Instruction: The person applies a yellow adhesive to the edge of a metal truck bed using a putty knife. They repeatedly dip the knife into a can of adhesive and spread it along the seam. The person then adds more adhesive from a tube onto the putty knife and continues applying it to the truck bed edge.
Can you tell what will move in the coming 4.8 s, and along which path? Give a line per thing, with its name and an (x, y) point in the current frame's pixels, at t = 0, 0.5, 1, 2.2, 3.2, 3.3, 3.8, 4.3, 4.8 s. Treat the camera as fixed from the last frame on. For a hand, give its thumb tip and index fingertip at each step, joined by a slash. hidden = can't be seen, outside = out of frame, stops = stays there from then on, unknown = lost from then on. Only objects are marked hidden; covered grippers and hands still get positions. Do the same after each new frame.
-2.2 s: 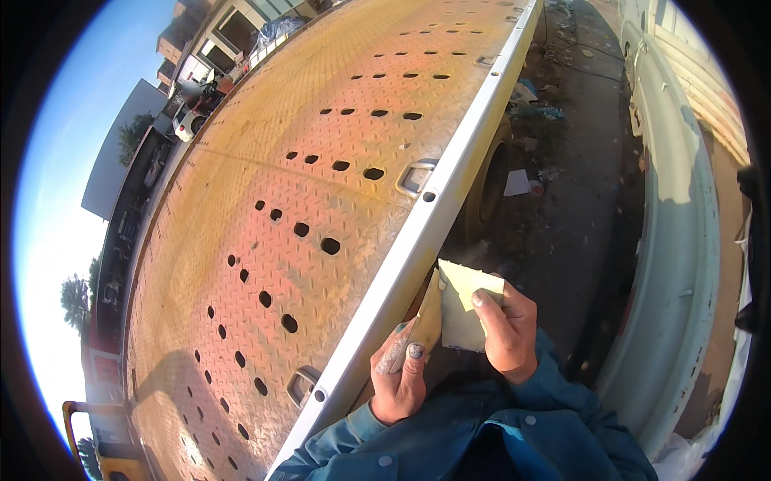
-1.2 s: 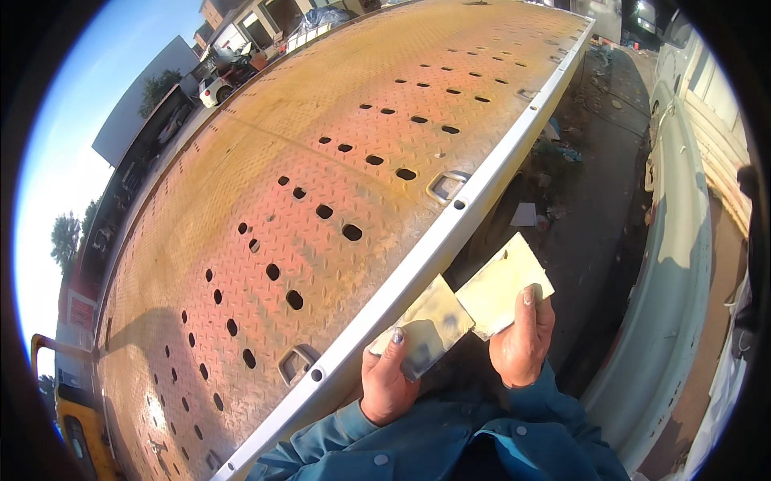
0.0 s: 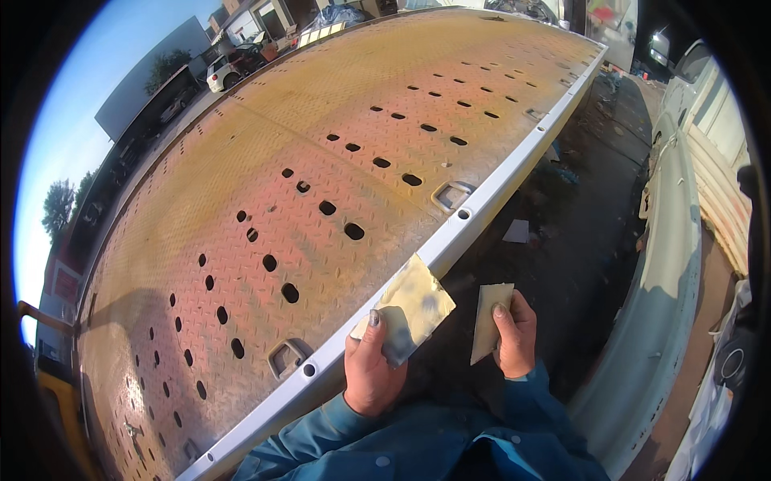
mottled rectangular metal putty scraper: (407, 309) (420, 321) (338, 319) (321, 319) (330, 317) (329, 317) (324, 319) (368, 336) (442, 261)
yellow-coated putty scraper: (492, 320) (452, 327) (479, 280) (467, 254) (448, 275) (471, 265) (471, 267) (479, 275) (486, 271)
left hand: (374, 315)/(391, 294) (407, 348)/(415, 321) (312, 336)/(336, 320) (320, 340)/(304, 315) (306, 332)/(323, 319) (305, 331)/(323, 317) (313, 341)/(305, 325) (348, 350)/(332, 330) (415, 262)/(441, 247)
right hand: (491, 309)/(485, 303) (458, 320)/(453, 308) (486, 275)/(480, 270) (462, 266)/(468, 246) (450, 285)/(453, 262) (467, 270)/(471, 250) (467, 274)/(470, 257) (478, 284)/(474, 268) (491, 282)/(484, 252)

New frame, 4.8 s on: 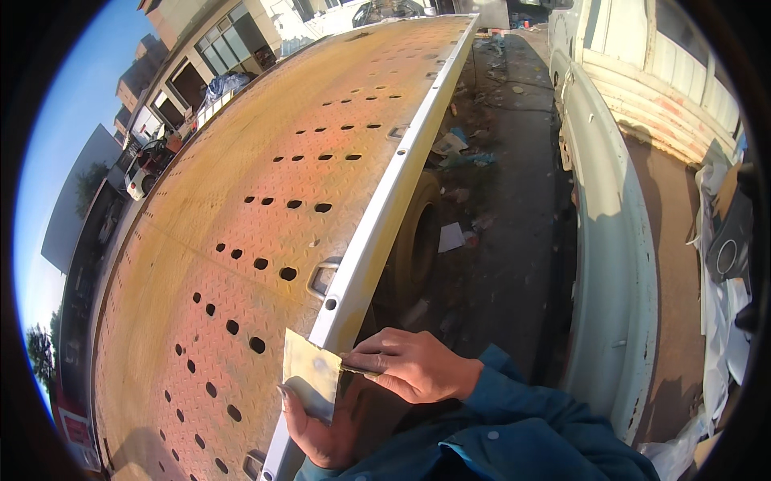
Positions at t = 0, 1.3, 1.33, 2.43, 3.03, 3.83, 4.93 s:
mottled rectangular metal putty scraper: (310, 375) (430, 99) (434, 95) (470, 50) (464, 58) (457, 67) (477, 50)
yellow-coated putty scraper: (359, 367) (466, 85) (468, 83) (480, 52) (465, 75) (464, 70) (496, 57)
left hand: (281, 389)/(306, 361) (419, 96)/(417, 103) (423, 91)/(421, 98) (475, 49)/(468, 53) (465, 51)/(455, 61) (455, 60)/(449, 71) (468, 44)/(472, 50)
right hand: (370, 374)/(347, 350) (469, 79)/(460, 82) (470, 76)/(462, 80) (479, 50)/(477, 53) (467, 73)/(463, 75) (464, 69)/(460, 70) (498, 56)/(496, 58)

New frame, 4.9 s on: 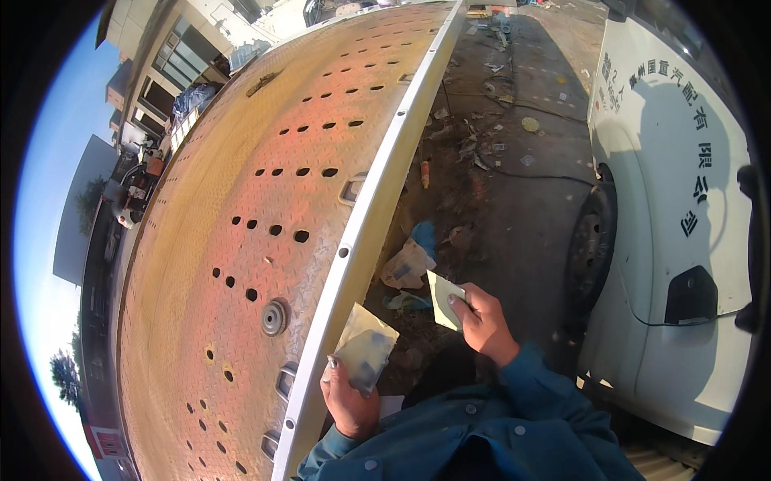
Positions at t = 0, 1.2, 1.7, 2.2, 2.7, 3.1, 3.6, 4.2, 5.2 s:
mottled rectangular metal putty scraper: (364, 348) (390, 251) (393, 245) (411, 214) (427, 146) (432, 145) (396, 174) (403, 168) (417, 159)
yellow-coated putty scraper: (446, 301) (421, 179) (435, 130) (427, 146) (472, 139) (454, 137) (430, 124) (433, 134) (450, 116)
left hand: (327, 357)/(353, 340) (360, 257)/(366, 252) (363, 246)/(368, 246) (383, 214)/(388, 214) (417, 153)/(412, 151) (427, 150)/(420, 153) (383, 174)/(381, 185) (389, 168)/(387, 179) (391, 160)/(398, 165)
right hand: (451, 301)/(447, 297) (422, 183)/(415, 169) (438, 130)/(436, 131) (433, 145)/(426, 143) (475, 131)/(471, 136) (462, 128)/(452, 129) (429, 129)/(427, 122) (435, 132)/(432, 132) (457, 111)/(448, 113)

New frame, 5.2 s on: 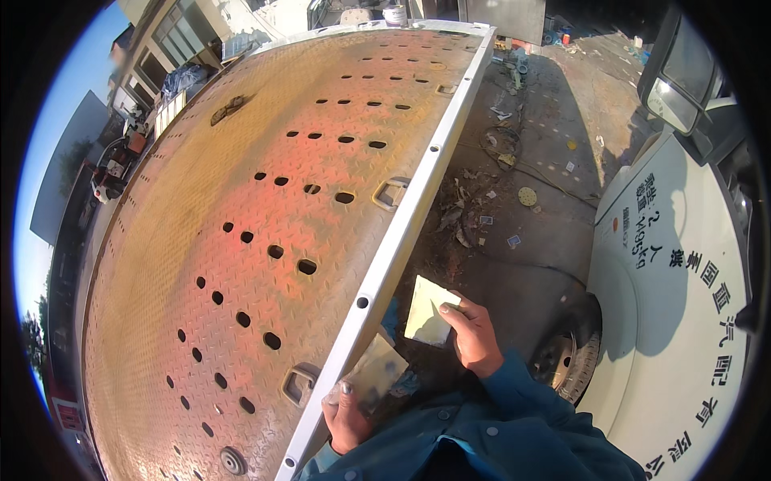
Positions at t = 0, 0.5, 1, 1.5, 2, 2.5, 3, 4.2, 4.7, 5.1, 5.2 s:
mottled rectangular metal putty scraper: (375, 372) (411, 283) (494, 178) (509, 130) (458, 79) (520, 58) (537, 54) (500, 19) (519, 16) (510, 2) (508, 3)
yellow-coated putty scraper: (431, 310) (459, 268) (525, 184) (526, 93) (500, 87) (520, 67) (539, 54) (512, 23) (520, 11) stops
left hand: (341, 382)/(351, 365) (381, 290)/(390, 273) (474, 171)/(475, 171) (488, 118)/(497, 131) (446, 73)/(449, 80) (515, 52)/(512, 61) (534, 51)/(532, 56) (498, 17)/(494, 22) (520, 14)/(515, 18) (512, 0)/(501, 4) (510, 1)/(500, 5)
right hand: (442, 307)/(430, 299) (472, 271)/(458, 252) (530, 182)/(520, 172) (524, 83)/(515, 90) (500, 84)/(500, 87) (530, 75)/(526, 67) (546, 59)/(542, 50) (520, 26)/(513, 20) (526, 14)/(522, 9) stops

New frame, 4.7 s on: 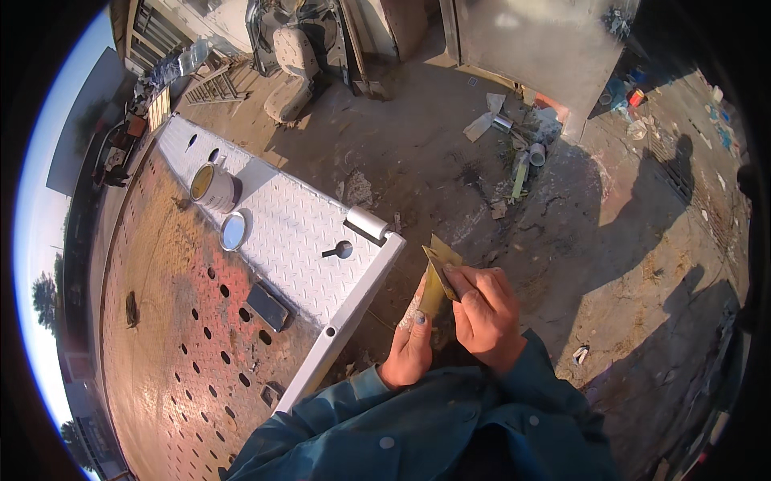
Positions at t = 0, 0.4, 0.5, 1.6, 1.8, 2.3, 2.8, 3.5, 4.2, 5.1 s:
mottled rectangular metal putty scraper: (438, 279) (451, 164) (454, 150) (422, 52) (426, 40) (385, 56) (350, 60) (294, 80) (246, 185) (240, 149)
yellow-coated putty scraper: (441, 273) (488, 238) (481, 215) (461, 34) (450, 34) (383, 32) (338, 40) (303, 70) (285, 95) (210, 189)
left hand: (417, 311)/(427, 271) (438, 195)/(415, 165) (441, 176)/(418, 156) (404, 61)/(417, 51) (425, 52)/(440, 46) (374, 62)/(383, 56) (337, 67)/(346, 69) (302, 83)/(301, 88) (251, 177)/(248, 199) (248, 155)/(242, 156)
right hand: (458, 294)/(451, 271) (507, 260)/(496, 237) (502, 235)/(490, 211) (472, 42)/(461, 29) (463, 43)/(448, 28) (394, 35)/(385, 31) (335, 42)/(322, 50) (312, 67)/(297, 66) (284, 91)/(280, 97) (206, 184)/(207, 197)

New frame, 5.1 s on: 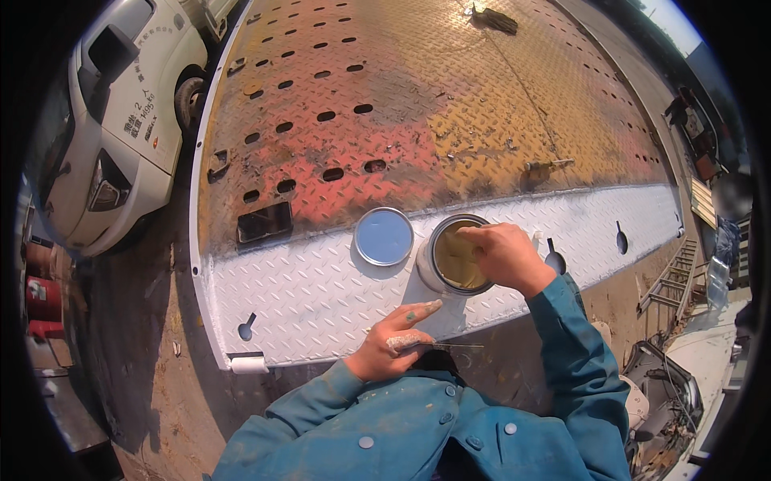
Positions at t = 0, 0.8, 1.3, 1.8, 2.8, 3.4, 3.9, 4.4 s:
mottled rectangular metal putty scraper: (446, 345) (454, 330) (451, 333) (422, 317) (430, 314) (397, 289) (460, 329) (431, 318)
yellow-coated putty scraper: (461, 249) (449, 262) (476, 270) (515, 264) (475, 290) (531, 291) (486, 367) (486, 289)
left hand: (423, 347)/(428, 342) (432, 341)/(432, 342) (435, 340)/(433, 339) (407, 335)/(410, 317) (407, 313)/(438, 285) (367, 304)/(400, 267) (434, 321)/(465, 308) (410, 321)/(426, 301)
right hand: (475, 249)/(457, 235) (464, 260)/(437, 260) (480, 270)/(455, 256) (517, 270)/(509, 240) (490, 325)/(481, 313) (528, 309)/(533, 289) (506, 320)/(488, 301) (499, 307)/(485, 292)

